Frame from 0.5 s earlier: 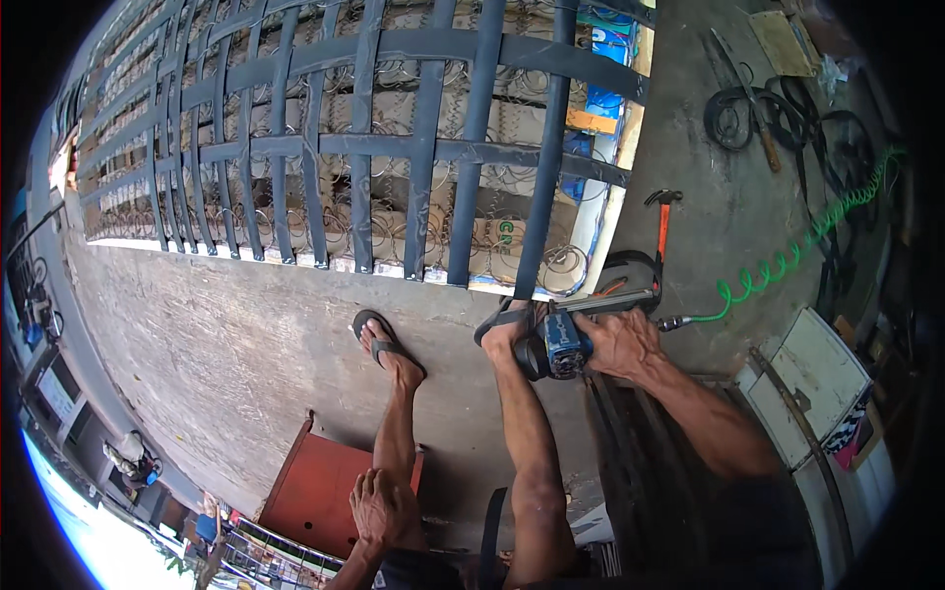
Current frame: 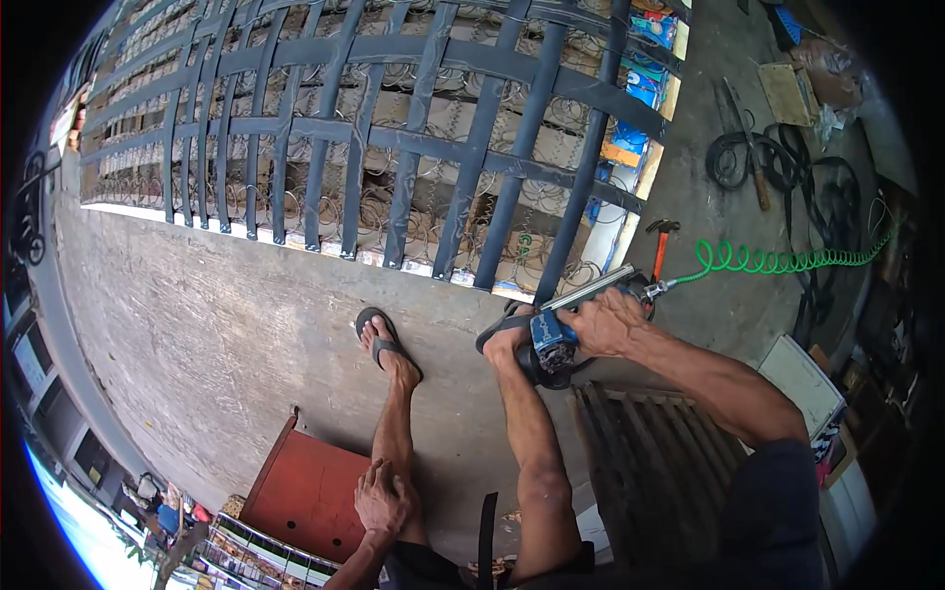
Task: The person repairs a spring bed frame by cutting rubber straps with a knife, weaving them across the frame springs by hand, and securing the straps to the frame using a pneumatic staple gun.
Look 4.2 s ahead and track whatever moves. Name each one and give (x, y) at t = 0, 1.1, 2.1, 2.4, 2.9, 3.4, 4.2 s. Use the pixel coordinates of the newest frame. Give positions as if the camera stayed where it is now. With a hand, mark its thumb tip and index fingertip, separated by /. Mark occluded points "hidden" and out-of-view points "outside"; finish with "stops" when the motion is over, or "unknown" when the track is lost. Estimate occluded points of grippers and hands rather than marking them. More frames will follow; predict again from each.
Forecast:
blue pneumatic staple gun: (565, 324) (574, 323) (575, 326) (578, 324) (625, 345) (666, 213) (681, 212)
green coiled air hose: (775, 261) (782, 188) (778, 227) (774, 195) (800, 255) (807, 234) (807, 207)
left hand: (395, 480)/(386, 463) (402, 475)/(396, 468) (409, 472)/(402, 470) (410, 472)/(403, 470) (406, 474)/(398, 470) (522, 315)/(523, 273) (605, 52)/(597, 15)
right hand: (579, 333)/(567, 312) (596, 325)/(581, 308) (595, 330)/(580, 314) (601, 326)/(587, 312) (649, 351)/(630, 333) (676, 243)/(671, 203) (722, 192)/(722, 177)

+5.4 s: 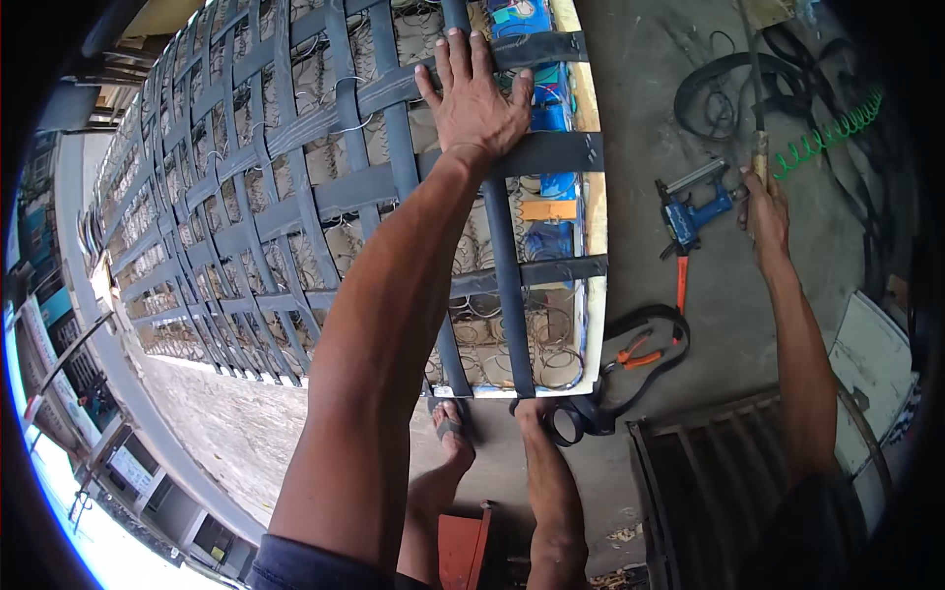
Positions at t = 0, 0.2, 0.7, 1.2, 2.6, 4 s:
long knife with wooden handle: (759, 115) (798, 204) (589, 437) (564, 395) hidden hidden
black rubber strap bundle: (585, 413) (585, 413) (576, 385) (575, 392) (723, 434) hidden
left hand: (523, 73)/(474, 31) (499, 233)/(486, 221) (573, 403)/(568, 403) (592, 408)/(588, 411) (739, 518)/(742, 477) (467, 478)/(478, 501)
right hand: (751, 174)/(746, 175) (774, 331)/(780, 308) (641, 453)/(648, 436) (612, 401)/(615, 385) (782, 445)/(792, 420) (791, 0)/(778, 3)

